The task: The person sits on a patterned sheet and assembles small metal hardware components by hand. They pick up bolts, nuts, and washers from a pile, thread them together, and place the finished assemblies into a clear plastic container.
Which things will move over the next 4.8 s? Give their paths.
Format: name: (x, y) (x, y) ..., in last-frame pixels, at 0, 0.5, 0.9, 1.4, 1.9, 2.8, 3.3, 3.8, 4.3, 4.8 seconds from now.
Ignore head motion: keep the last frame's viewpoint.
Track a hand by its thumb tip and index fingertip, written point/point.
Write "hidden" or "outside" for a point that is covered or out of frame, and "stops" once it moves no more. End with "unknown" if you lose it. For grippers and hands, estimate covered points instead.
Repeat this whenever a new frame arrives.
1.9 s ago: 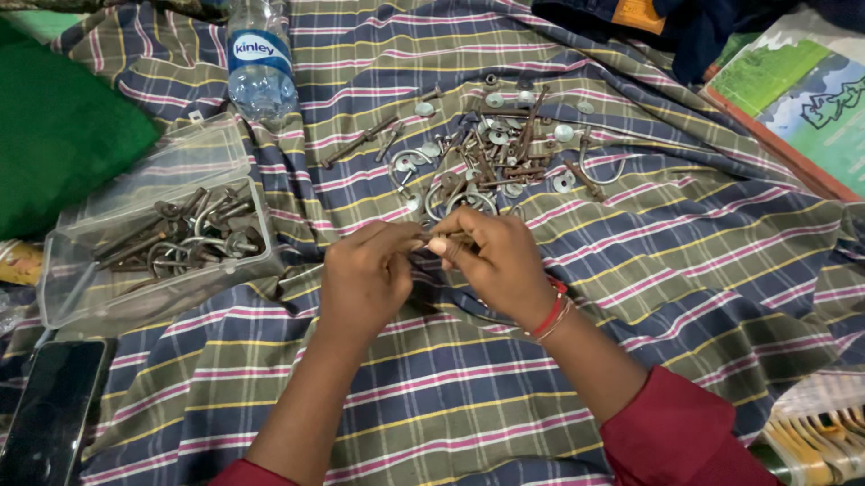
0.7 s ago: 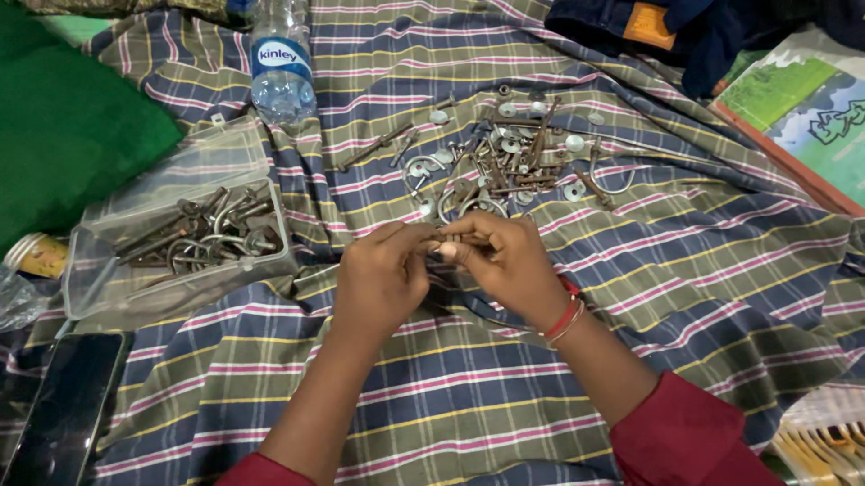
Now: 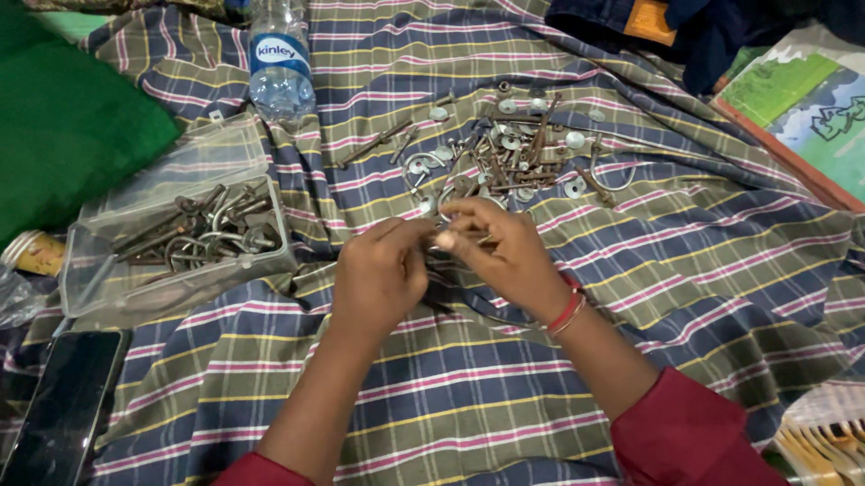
left hand: (413, 245)/(429, 223) (415, 247)/(432, 227) (415, 248)/(432, 226) (420, 238)/(428, 225) (415, 242)/(430, 223) (418, 248)/(435, 228) (416, 250)/(435, 231) (416, 246)/(440, 229) (411, 239)/(432, 228) (430, 229)/(433, 190)
right hand: (448, 239)/(446, 218) (443, 249)/(447, 231) (442, 248)/(444, 229) (449, 249)/(450, 224) (452, 245)/(461, 219) (454, 231)/(455, 258) (452, 243)/(457, 242) (448, 255)/(459, 241) (455, 230)/(451, 271) (456, 236)/(439, 260)

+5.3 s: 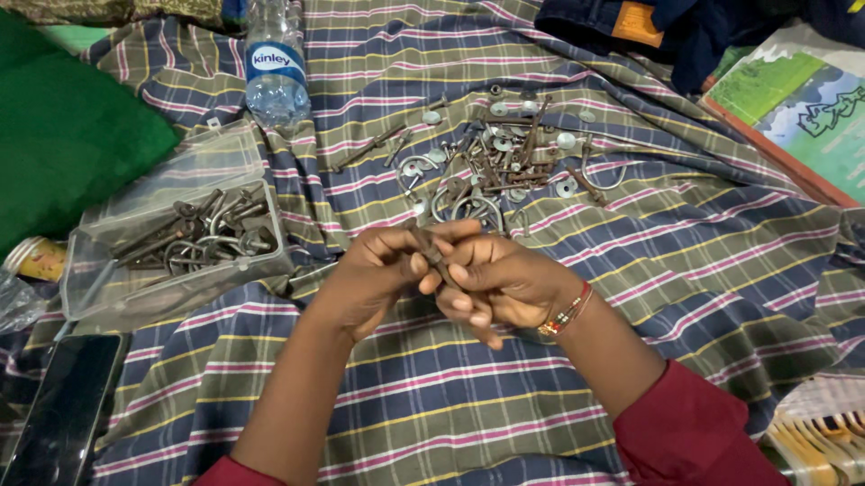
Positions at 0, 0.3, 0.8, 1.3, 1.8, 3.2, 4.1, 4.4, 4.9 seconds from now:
short rusty bolt with nut: (434, 257) (439, 265) (430, 225) (426, 227) (435, 226) (437, 211) (435, 238) (428, 222) (424, 223)
left hand: (429, 257)/(444, 253) (442, 267)/(450, 265) (430, 235)/(438, 227) (427, 228)/(450, 225) (430, 239)/(435, 236) (433, 223)/(424, 207) (432, 238)/(442, 233) (426, 224)/(444, 218) (423, 222)/(438, 213)
right hand: (457, 265)/(430, 287) (464, 270)/(436, 300) (440, 254)/(431, 259) (436, 243)/(421, 261) (438, 261)/(431, 269) (433, 239)/(430, 235) (419, 275)/(425, 280) (426, 248)/(409, 255) (429, 254)/(426, 214)

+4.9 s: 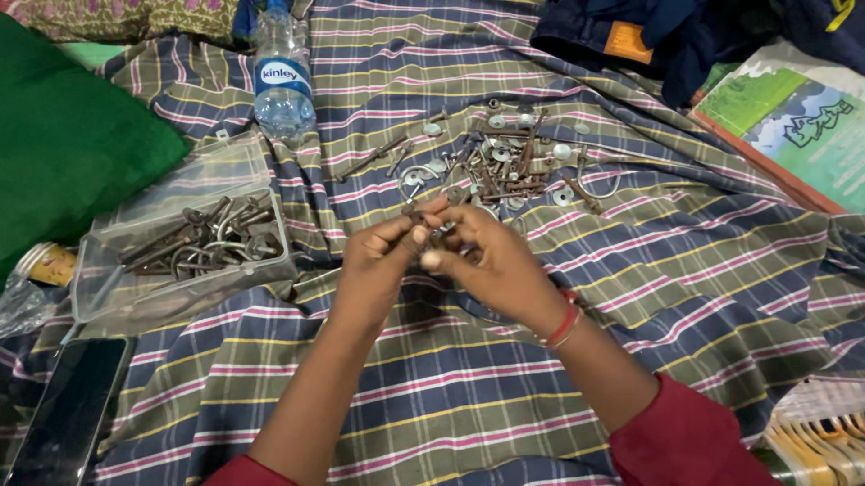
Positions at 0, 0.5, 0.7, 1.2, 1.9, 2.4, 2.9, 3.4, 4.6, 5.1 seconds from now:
short rusty bolt with nut: (427, 231) (438, 241) (435, 236) (438, 242) (438, 242) (433, 242) (439, 249) (433, 263) (444, 292) (428, 248)
left hand: (426, 230)/(441, 222) (438, 240)/(447, 236) (428, 238)/(442, 233) (436, 246)/(444, 237) (437, 242)/(442, 232) (422, 232)/(426, 230) (436, 247)/(442, 238) (427, 258)/(453, 259) (440, 278)/(466, 283) (418, 235)/(442, 228)
right hand: (432, 261)/(429, 223) (433, 282)/(436, 244) (435, 259)/(417, 252) (443, 260)/(433, 259) (441, 259)/(437, 250) (432, 260)/(427, 266) (437, 273)/(436, 261) (441, 274)/(414, 272) (447, 323)/(425, 317) (445, 262)/(422, 278)

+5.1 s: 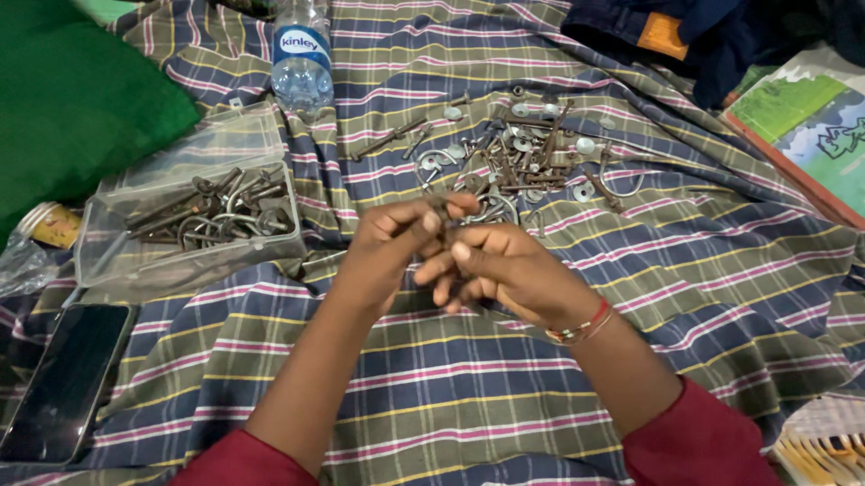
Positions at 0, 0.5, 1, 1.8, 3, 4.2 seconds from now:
short rusty bolt with nut: (445, 229) (455, 226) (458, 231) (463, 238) (454, 286) (465, 275)
left hand: (436, 215)/(460, 210) (446, 214)/(462, 203) (449, 214)/(470, 212) (456, 234)/(474, 230) (445, 267)/(471, 290) (457, 261)/(488, 264)
right hand: (461, 246)/(435, 260) (467, 243)/(460, 243) (455, 250)/(448, 267) (464, 247)/(467, 271) (464, 313)/(447, 335) (472, 306)/(458, 327)

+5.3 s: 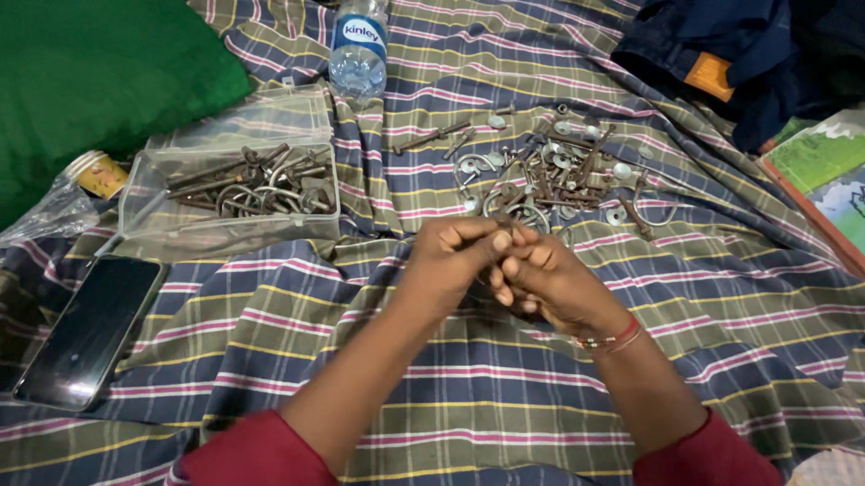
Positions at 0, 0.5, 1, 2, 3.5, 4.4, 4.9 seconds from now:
short rusty bolt with nut: (506, 239) (496, 227) (510, 234) (399, 177) hidden hidden hidden
left hand: (508, 238)/(525, 239) (501, 224)/(504, 213) (509, 240)/(508, 233) (433, 183)/(435, 165) (176, 190)/(158, 180) (155, 180)/(147, 189) (124, 155)/(121, 156)
right hand: (504, 261)/(494, 261) (492, 247)/(491, 265) (505, 262)/(476, 275) (467, 294)/(472, 255) (458, 298)/(456, 264) stops

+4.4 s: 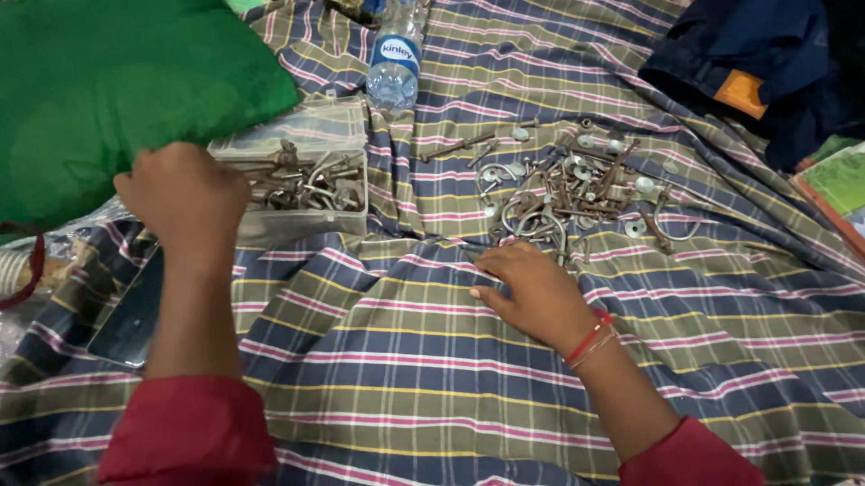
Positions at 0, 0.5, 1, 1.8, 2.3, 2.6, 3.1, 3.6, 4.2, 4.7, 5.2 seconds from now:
long dark bolt with nut: (247, 163) (236, 155) (493, 289) (516, 276) (524, 277) (516, 271) (511, 257) (475, 259) (473, 274) (474, 270) (489, 245)
left hand: (217, 180)/(209, 187) (195, 155)/(192, 156) (470, 251)/(472, 236) (508, 235)/(490, 262) (506, 237)/(490, 264) (490, 220)/(499, 234) (493, 231)/(516, 242) (457, 240)/(467, 242) (452, 232)/(471, 230) (462, 238)/(468, 225) (459, 230)/(463, 221)
right hand: (474, 293)/(478, 266) (476, 295)/(481, 265) (492, 255)/(463, 266) (498, 271)/(503, 297) (508, 277)/(519, 263) (504, 281)/(500, 263) (521, 255)/(502, 263) (488, 270)/(486, 302) (491, 282)/(458, 294) (473, 287)/(469, 309) (519, 269)/(507, 255)

